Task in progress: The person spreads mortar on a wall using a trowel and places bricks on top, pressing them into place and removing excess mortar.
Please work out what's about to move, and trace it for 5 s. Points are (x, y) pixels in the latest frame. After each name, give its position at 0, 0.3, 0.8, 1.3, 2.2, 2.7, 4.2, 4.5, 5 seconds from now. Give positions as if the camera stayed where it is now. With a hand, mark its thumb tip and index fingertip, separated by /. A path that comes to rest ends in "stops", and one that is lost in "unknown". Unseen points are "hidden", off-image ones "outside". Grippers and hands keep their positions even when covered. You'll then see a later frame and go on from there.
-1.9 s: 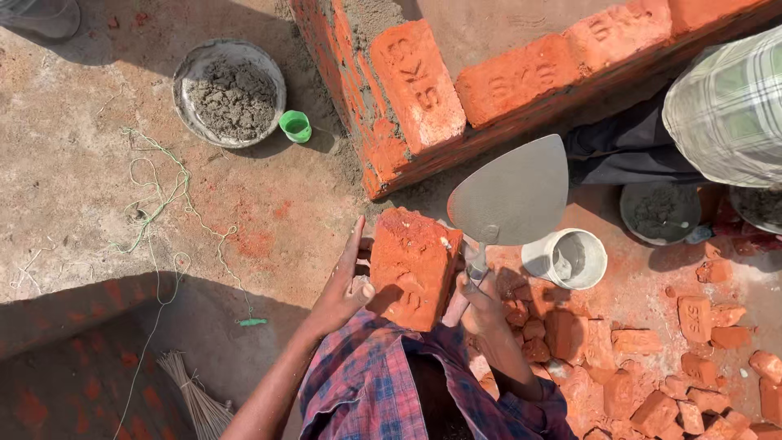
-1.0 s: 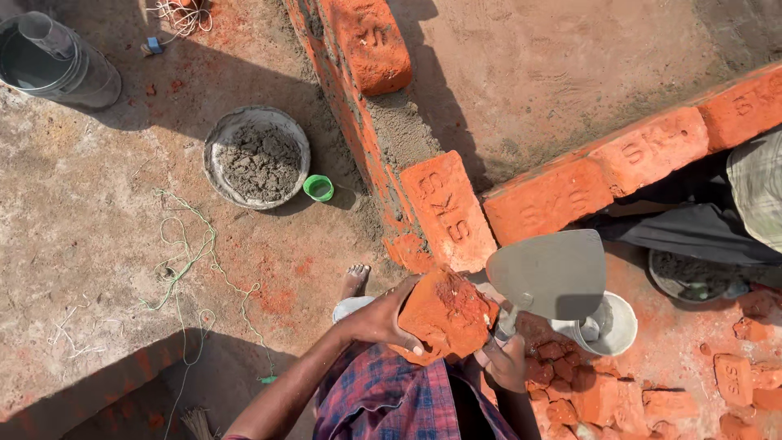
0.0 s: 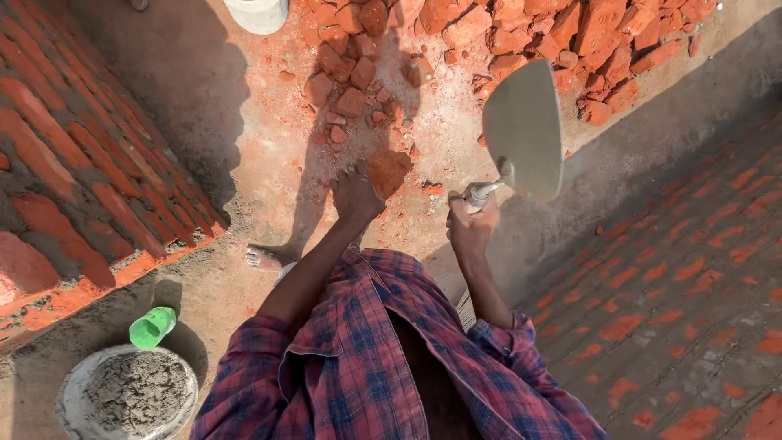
steel trowel with wooden handle: (519, 137) (455, 147) (446, 136) (461, 131) (489, 152) (533, 171) outside outside outside
broken half brick: (387, 172) (402, 168) (388, 172) (397, 190) (408, 198) (390, 190) outside outside outside
left hand: (372, 198)/(359, 163) (389, 196)/(377, 159) (385, 203)/(360, 158) (385, 219)/(363, 167) (390, 224)/(374, 174) (387, 217)/(350, 168) outside/(15, 391) outside outside
right hand: (450, 201)/(460, 203) (431, 204)/(438, 199) (428, 197)/(434, 193) (433, 199)/(438, 193) (452, 212)/(458, 213) (470, 199)/(481, 203) (21, 380)/(12, 332) (39, 297)/(29, 279) (0, 211)/outside

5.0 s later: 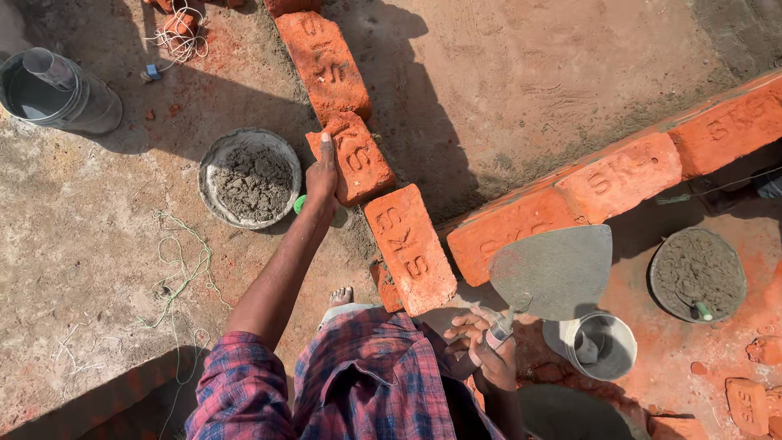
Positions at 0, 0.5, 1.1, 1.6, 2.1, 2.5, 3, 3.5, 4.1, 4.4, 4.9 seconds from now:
steel trowel with wooden handle: (549, 276) (548, 241) (507, 210) (461, 199) (395, 105) outside outside outside outside outside (399, 24)
broken half brick: (353, 158) (365, 158) stops
red brick stamped SKS: (291, 5) (291, 5) (291, 5) (291, 5) (291, 5) (291, 5) outside outside outside outside outside
left hand: (325, 139)/(343, 162) (343, 137)/(348, 170) (356, 140)/(358, 174) (344, 152)/(323, 153) (271, 139)/(275, 151) (263, 42)/(264, 55) outside outside outside outside (317, 68)/(304, 67)
right hand: (476, 338)/(471, 310) (485, 305)/(478, 281) (451, 281)/(450, 258) (392, 251)/(405, 238) (337, 174)/(354, 164) (341, 58)/(354, 46) outside outside outside outside (375, 91)/(384, 82)

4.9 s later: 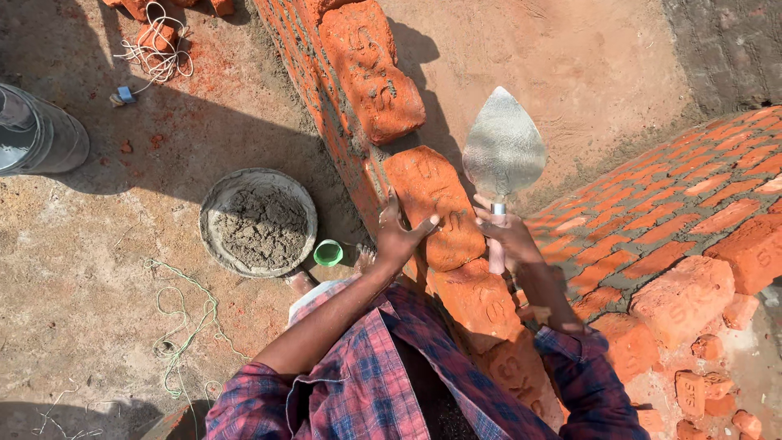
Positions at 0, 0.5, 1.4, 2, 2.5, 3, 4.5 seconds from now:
steel trowel with wooden handle: (503, 153) (490, 144) (488, 134) (598, 248) (596, 375) (565, 357) (503, 363)
left hand: (434, 216)/(399, 191) (442, 219)/(405, 192) (439, 211)/(402, 183) (469, 309)/(442, 285) (481, 314)/(453, 285) (476, 306)/(445, 280) (444, 304)/(513, 277)
right hand: (479, 223)/(477, 203) (470, 223)/(462, 195) (466, 214)/(461, 187) (533, 309)/(536, 286) (514, 406)/(521, 387) (498, 407)/(504, 384) (428, 363)/(437, 364)

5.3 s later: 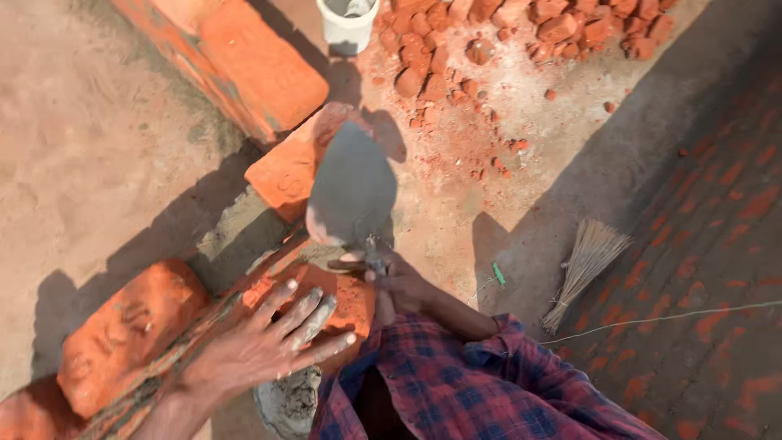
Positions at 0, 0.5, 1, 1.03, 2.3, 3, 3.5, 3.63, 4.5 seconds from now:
steel trowel with wooden handle: (353, 196) (371, 229) (334, 239) (335, 234) (364, 313) (302, 312) (241, 318) (242, 309) (274, 279)
broken half brick: (320, 306) (366, 307) (326, 333) (331, 336) (260, 220) (262, 227) stops
left hand: (299, 333)/(356, 321) (401, 276)/(377, 215) (337, 342)/(287, 335) (338, 345)/(295, 339) (274, 276)/(242, 197) (286, 266)/(250, 195) (286, 265)/(247, 197) (284, 257)/(246, 196) (272, 237)/(252, 196)
right hand: (368, 280)/(351, 263) (374, 302)/(346, 285) (362, 313)/(338, 294) (365, 309)/(341, 291) (351, 354)/(356, 349) (300, 348)/(287, 354) (242, 346)/(221, 354) (240, 337)/(218, 345) (284, 295)/(265, 296)

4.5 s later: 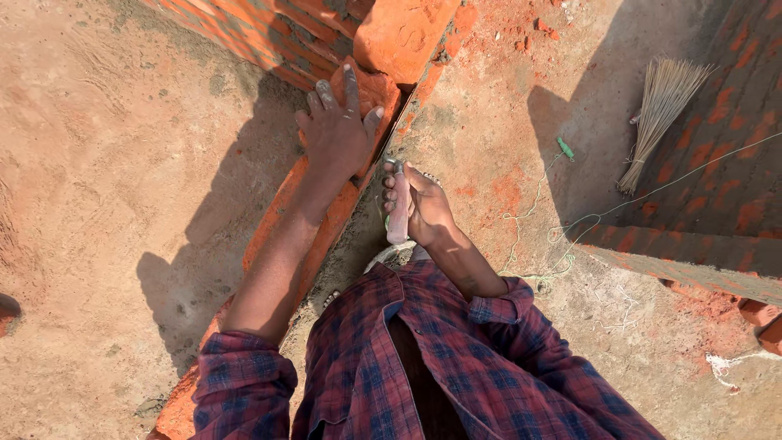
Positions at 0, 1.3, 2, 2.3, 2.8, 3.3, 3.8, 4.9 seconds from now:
steel trowel with wooden handle: (393, 153) (380, 184) (475, 100) outside (467, 8) (436, 208) (375, 188) (331, 274)
broken half brick: (363, 108) (365, 106) (357, 133) (357, 133) (357, 133) (363, 114) (367, 109) (284, 279)
left hand: (378, 110)/(344, 68) (395, 133)/(347, 64) (403, 70)/(393, 25) (406, 67)/(395, 21) (407, 69)/(397, 26) (363, 154)/(354, 112) (366, 156)/(356, 119) (328, 260)/(310, 199)
right hand: (407, 168)/(388, 174) (391, 195)/(376, 199) (478, 135)/(459, 137) (470, 32)/(454, 39) (467, 45)/(454, 51) (443, 199)/(430, 208) (383, 194)/(375, 206) (338, 280)/(329, 288)

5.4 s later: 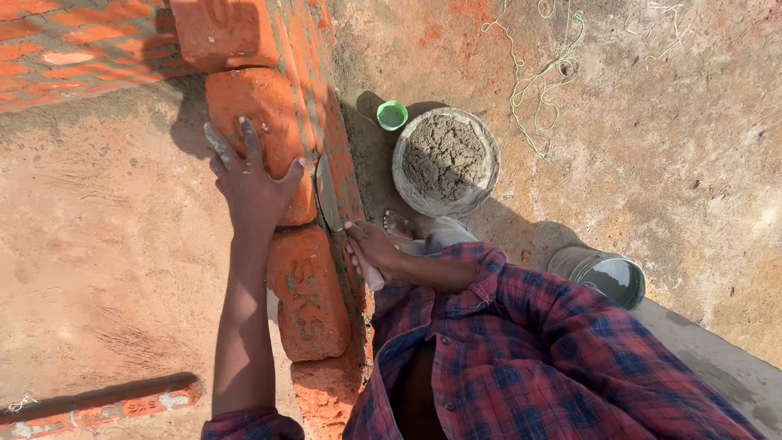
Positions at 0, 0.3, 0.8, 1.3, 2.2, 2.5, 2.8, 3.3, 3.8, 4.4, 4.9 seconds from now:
steel trowel with wooden handle: (331, 202) (323, 190) (353, 250) (367, 318) (428, 278) (380, 284) (366, 332) (372, 380) (385, 405) outside outside
left hand: (303, 164)/(246, 119) (302, 164)/(242, 120) (293, 182)/(235, 153) (343, 311)/(289, 288) (335, 291)/(289, 275) (339, 288)/(284, 268) (335, 302)/(284, 283) (362, 412)/(311, 388) (361, 399)/(306, 391) outside outside
right hand: (346, 225)/(347, 239) (336, 214)/(335, 225) (363, 259)/(364, 268) (379, 323)/(382, 326) (434, 283)/(431, 291) (392, 296)/(392, 307) (378, 342)/(382, 351) (388, 391)/(391, 396) (401, 417)/(403, 423) outside outside

